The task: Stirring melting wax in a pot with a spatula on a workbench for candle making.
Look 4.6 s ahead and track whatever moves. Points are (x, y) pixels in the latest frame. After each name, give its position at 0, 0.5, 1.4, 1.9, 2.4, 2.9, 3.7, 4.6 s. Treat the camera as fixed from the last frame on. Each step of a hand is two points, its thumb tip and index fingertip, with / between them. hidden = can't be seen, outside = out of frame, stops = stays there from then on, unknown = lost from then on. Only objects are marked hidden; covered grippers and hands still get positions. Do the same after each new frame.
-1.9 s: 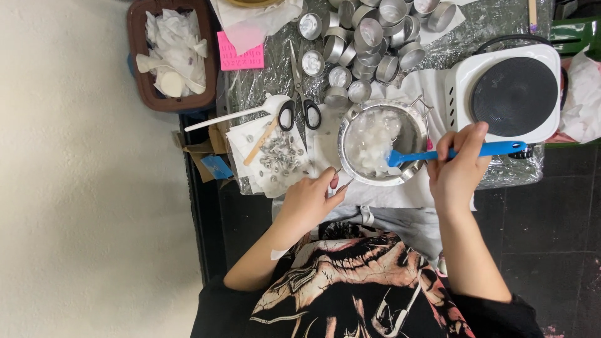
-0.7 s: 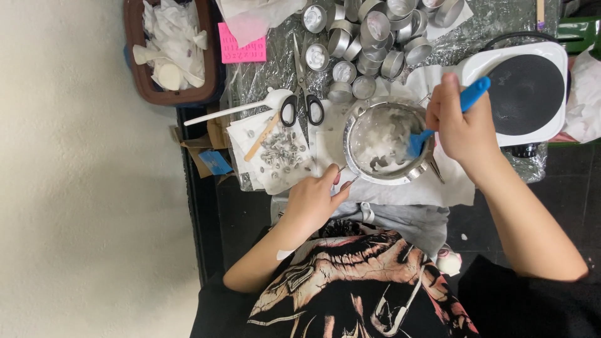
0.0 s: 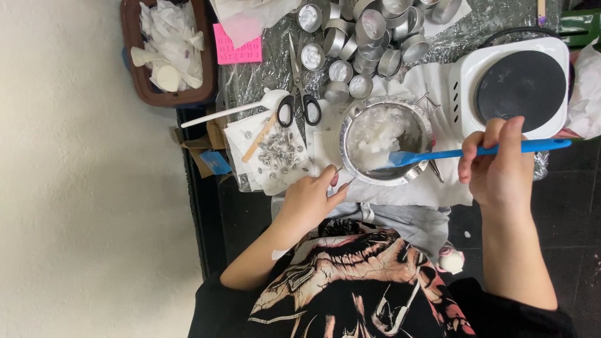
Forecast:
blue silicone spatula: (472, 152) (452, 130) (460, 144) (462, 141) (413, 153) (449, 138) (459, 144) (411, 121)
right hand: (526, 118)/(493, 153) (485, 100)/(463, 126) (481, 115)/(459, 150) (486, 110)/(465, 149) (403, 168)/(408, 164) (457, 121)/(460, 129) (476, 119)/(470, 138) (442, 131)/(420, 118)

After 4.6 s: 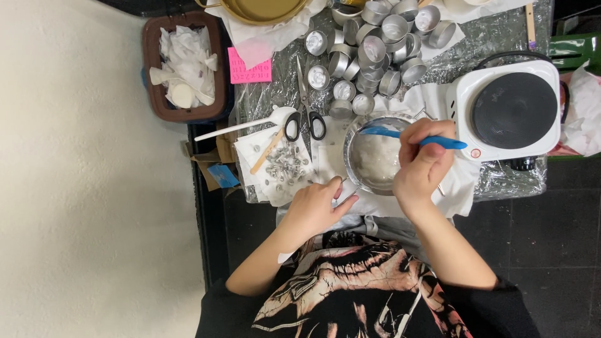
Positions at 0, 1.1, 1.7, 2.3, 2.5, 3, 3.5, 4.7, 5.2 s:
blue silicone spatula: (413, 137) (438, 163) (455, 167) (460, 145) (435, 146) (400, 161) (442, 134) (385, 188) (432, 171)
right hand: (442, 147)/(422, 135) (489, 180)/(453, 169) (503, 187)/(464, 175) (516, 171)/(476, 153) (444, 148)/(431, 149) (421, 174)/(406, 160) (462, 123)/(448, 126) (401, 225)/(391, 205) (450, 199)/(431, 181)

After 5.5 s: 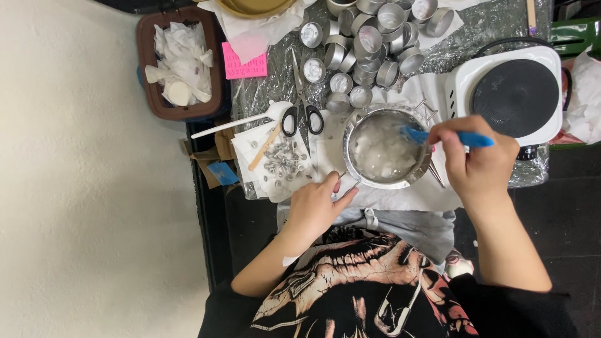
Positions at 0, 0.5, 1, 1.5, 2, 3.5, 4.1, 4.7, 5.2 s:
blue silicone spatula: (448, 137) (455, 173) (464, 145) (484, 169) (449, 167) (414, 157) (435, 151) (443, 155) (465, 162)
right hand: (445, 124)/(443, 131) (481, 155)/(466, 165) (506, 122)/(486, 135) (529, 165)/(510, 156) (449, 169)/(466, 151) (422, 153)/(429, 147) (439, 141)/(445, 140) (454, 164)/(447, 151) (494, 145)/(476, 154)

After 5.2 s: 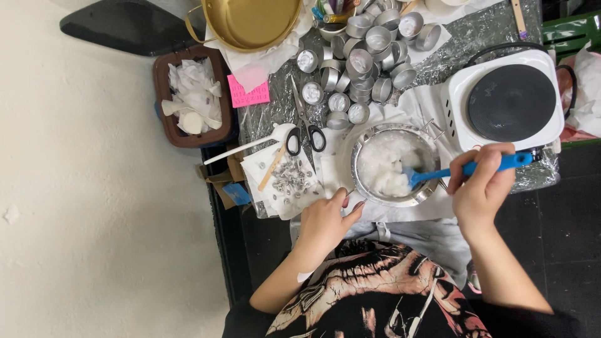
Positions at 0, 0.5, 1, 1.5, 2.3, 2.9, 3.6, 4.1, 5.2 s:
blue silicone spatula: (467, 169) (470, 180) (485, 177) (467, 145) (472, 183) (436, 191) (462, 175) (450, 173) (468, 169)
steel wax melting pot: (394, 164) (396, 163) (396, 163) (396, 164) (395, 164) (397, 168) (402, 174) (395, 162) (393, 162)
left hand: (363, 208)/(344, 205) (365, 208)/(344, 208) (364, 208)/(344, 208) (365, 208)/(344, 209) (366, 211)/(346, 208) (369, 215)/(347, 209) (373, 222)/(347, 215) (366, 211)/(344, 210) (366, 208)/(346, 211)
right hand: (493, 150)/(478, 160) (529, 179)/(499, 184) (531, 164)/(511, 168) (502, 109)/(486, 131) (476, 186)/(498, 183) (453, 209)/(446, 200) (466, 168)/(471, 166) (453, 186)/(457, 178) (507, 158)/(494, 161)

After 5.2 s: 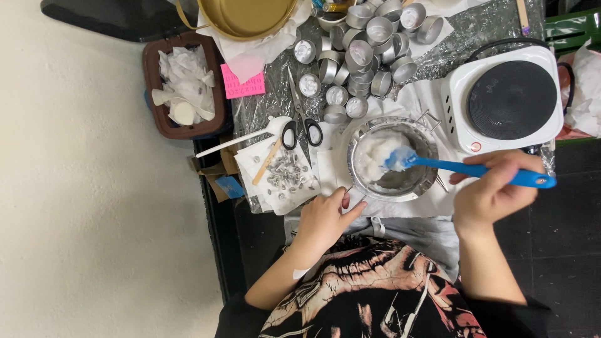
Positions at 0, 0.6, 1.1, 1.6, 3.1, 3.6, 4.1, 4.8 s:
blue silicone spatula: (469, 169) (439, 168) (439, 164) (450, 175) (445, 158) (426, 169) (456, 162) (467, 165)
right hand: (510, 159)/(495, 161) (475, 153)/(462, 161) (470, 154)/(465, 160) (471, 167)/(469, 167) (468, 141)/(456, 142) (428, 153)/(429, 157) (456, 149)/(459, 149) (493, 143)/(480, 153)

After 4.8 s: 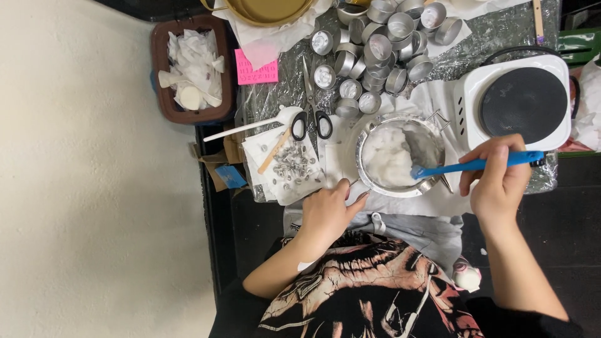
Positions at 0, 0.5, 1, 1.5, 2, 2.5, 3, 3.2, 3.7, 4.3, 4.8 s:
blue silicone spatula: (475, 165) (487, 164) (475, 165) (444, 160) (430, 154) (450, 148) (431, 156) (457, 147) (454, 147) (435, 151) (436, 162)
right hand: (502, 144)/(488, 154) (557, 150)/(522, 162) (515, 149)/(489, 158) (466, 141)/(449, 155) (435, 133)/(430, 145) (456, 125)/(443, 141) (441, 131)/(436, 147) (480, 124)/(462, 142) (452, 127)/(443, 143) (445, 123)/(438, 144) (445, 143)/(440, 157)

